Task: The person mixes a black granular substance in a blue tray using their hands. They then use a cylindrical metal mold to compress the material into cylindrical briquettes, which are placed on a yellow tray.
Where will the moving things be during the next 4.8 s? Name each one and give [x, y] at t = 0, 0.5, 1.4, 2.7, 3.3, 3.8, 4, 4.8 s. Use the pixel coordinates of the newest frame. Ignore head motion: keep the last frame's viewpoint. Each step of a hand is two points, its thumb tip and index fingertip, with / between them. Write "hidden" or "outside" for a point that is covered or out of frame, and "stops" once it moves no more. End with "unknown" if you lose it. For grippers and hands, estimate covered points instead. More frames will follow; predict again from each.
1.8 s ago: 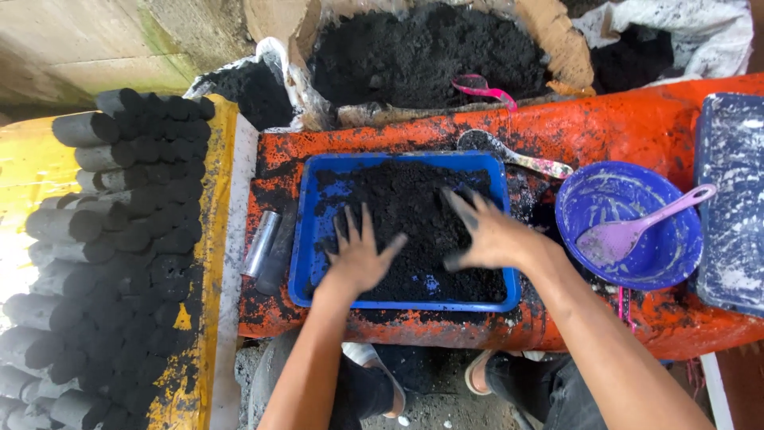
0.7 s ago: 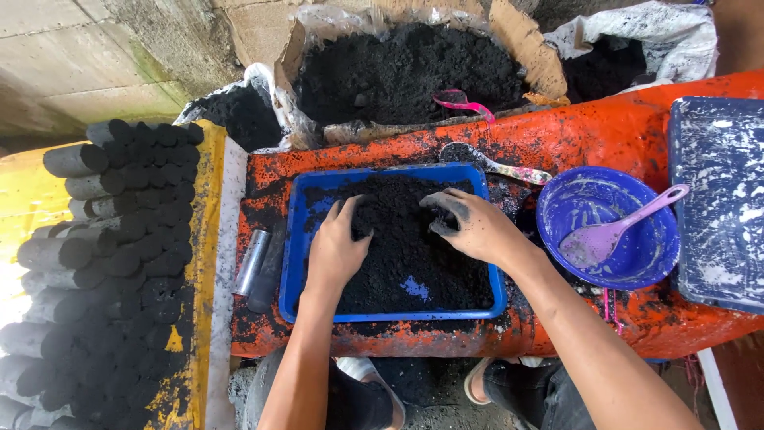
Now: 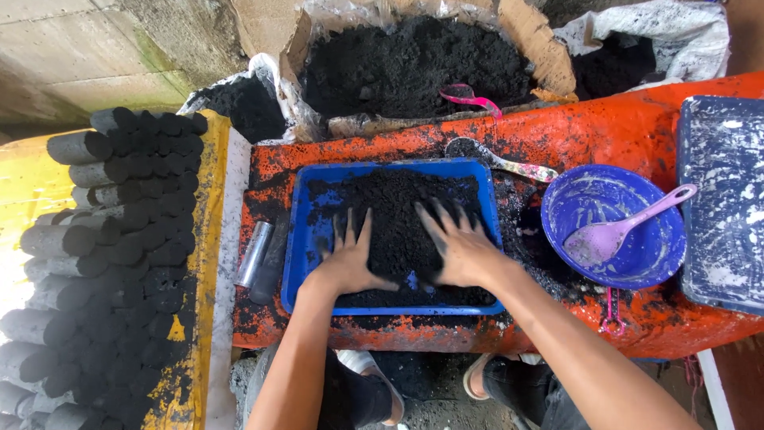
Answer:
left hand: [402, 290]/[370, 208] [383, 238]/[389, 201] [406, 241]/[398, 190] [404, 202]/[397, 185] [385, 224]/[376, 207] [377, 226]/[362, 202] [398, 278]/[370, 223] [364, 235]/[372, 207]
right hand: [420, 290]/[419, 209] [422, 231]/[411, 194] [407, 226]/[408, 199] [390, 226]/[394, 194] [410, 229]/[408, 225] [418, 218]/[411, 211] [411, 220]/[418, 230] [423, 224]/[413, 199]

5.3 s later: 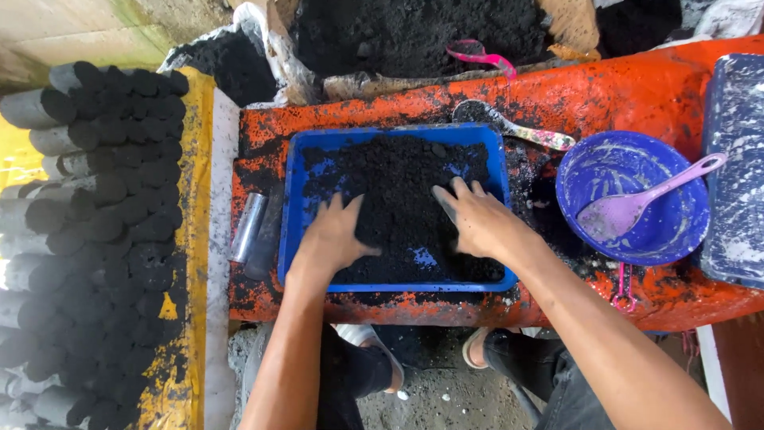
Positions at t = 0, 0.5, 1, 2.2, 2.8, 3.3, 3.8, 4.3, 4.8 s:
left hand: [374, 257]/[360, 198] [376, 234]/[370, 196] [376, 246]/[361, 208] [391, 233]/[379, 196] [418, 259]/[360, 196] [401, 209]/[392, 169] [395, 195]/[378, 172] [400, 201]/[366, 158] [416, 192]/[403, 173]
right hand: [456, 253]/[440, 197] [435, 229]/[425, 192] [441, 240]/[424, 191] [425, 218]/[412, 189] [429, 279]/[451, 202] [403, 205]/[408, 177] [425, 192]/[423, 170] [424, 259]/[445, 192] [404, 202]/[406, 179]

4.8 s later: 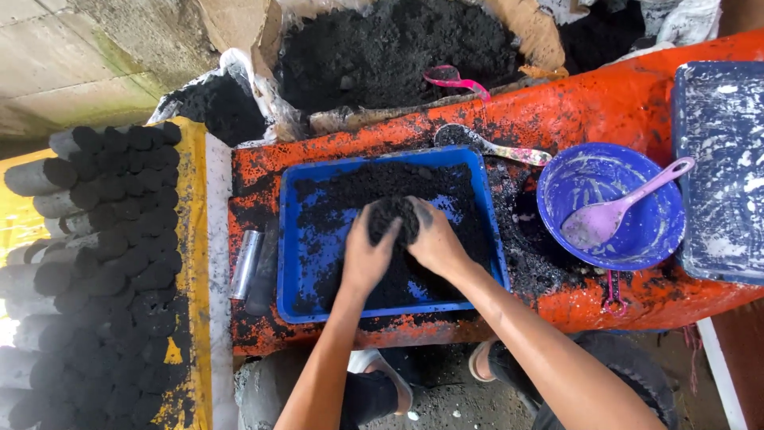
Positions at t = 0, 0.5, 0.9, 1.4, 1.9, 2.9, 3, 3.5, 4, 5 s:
left hand: [403, 219]/[390, 202] [381, 216]/[375, 219] [385, 217]/[371, 213] [380, 220]/[343, 188] [384, 214]/[369, 203] [371, 216]/[358, 201] [370, 222]/[357, 205] [409, 227]/[369, 197] [377, 208]/[367, 198] [373, 223]/[347, 204]
right hand: [393, 228]/[393, 206] [420, 222]/[419, 203] [418, 214]/[416, 203] [420, 296]/[418, 198] [395, 233]/[382, 195] [420, 216]/[410, 190] [415, 212]/[414, 195] [392, 272]/[394, 194] [417, 220]/[417, 192] [422, 272]/[428, 198]

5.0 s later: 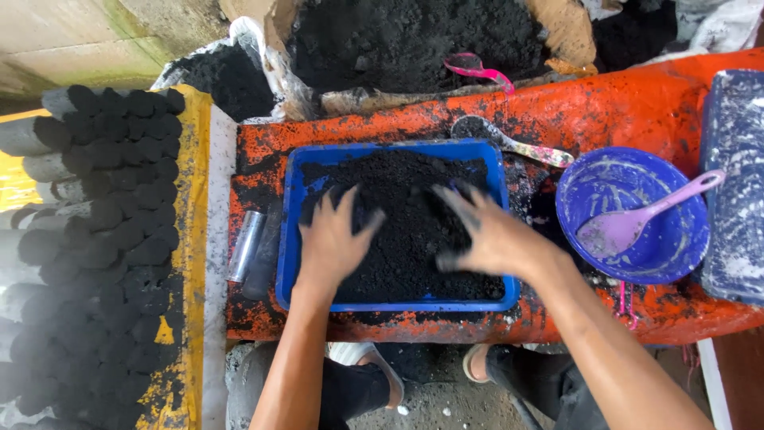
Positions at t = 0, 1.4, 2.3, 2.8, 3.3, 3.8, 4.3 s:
left hand: [383, 213]/[355, 190] [379, 188]/[379, 191] [378, 201]/[371, 190] [413, 219]/[390, 182] [394, 202]/[362, 171] [384, 216]/[375, 189] [407, 212]/[394, 176]
right hand: [430, 269]/[441, 190] [422, 188]/[432, 179] [431, 195]/[430, 185] [409, 253]/[396, 198] [408, 203]/[438, 161] [422, 217]/[420, 201] [397, 256]/[393, 213]

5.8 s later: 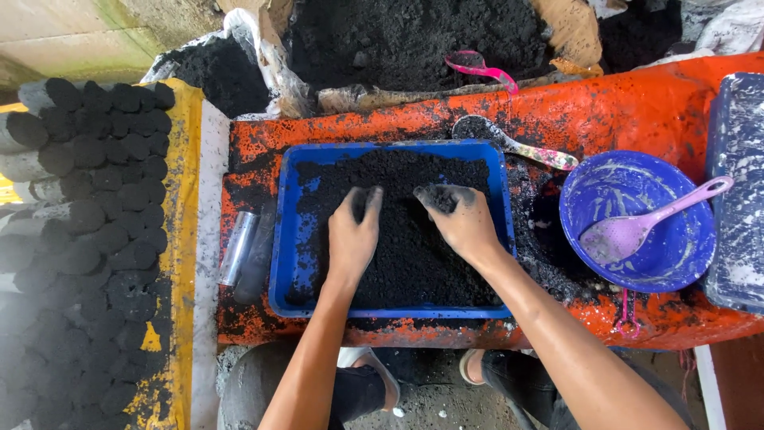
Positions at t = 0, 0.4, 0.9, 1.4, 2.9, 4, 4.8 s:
left hand: [379, 194]/[381, 207] [388, 205]/[388, 204] [381, 212]/[368, 185] [396, 256]/[386, 202] [370, 242]/[336, 206] [361, 209]/[352, 192] [395, 205]/[386, 190]
right hand: [425, 197]/[432, 218] [411, 198]/[421, 217] [429, 207]/[437, 219] [428, 205]/[429, 205] [446, 304]/[449, 214] [432, 215]/[427, 196] [405, 230]/[401, 195]

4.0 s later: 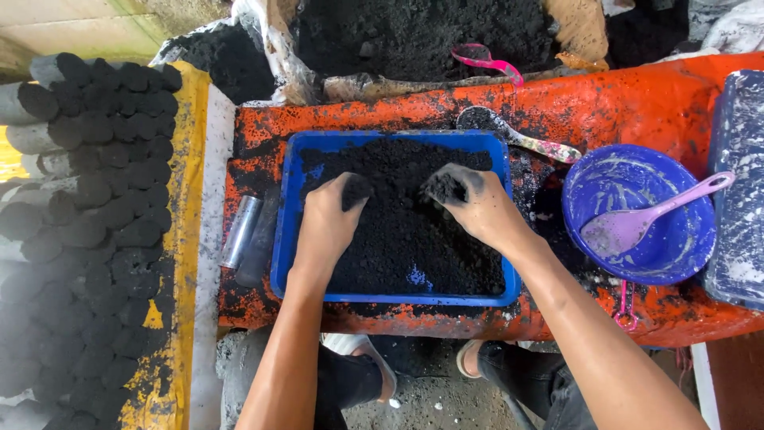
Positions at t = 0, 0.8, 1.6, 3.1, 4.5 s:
left hand: [366, 193]/[357, 176] [399, 188]/[391, 175] [372, 193]/[357, 185] [386, 260]/[365, 211] [380, 230]/[383, 185]
right hand: [437, 200]/[432, 181] [409, 216]/[405, 182] [432, 213]/[430, 181] [442, 255]/[432, 207] [410, 225]/[403, 191]

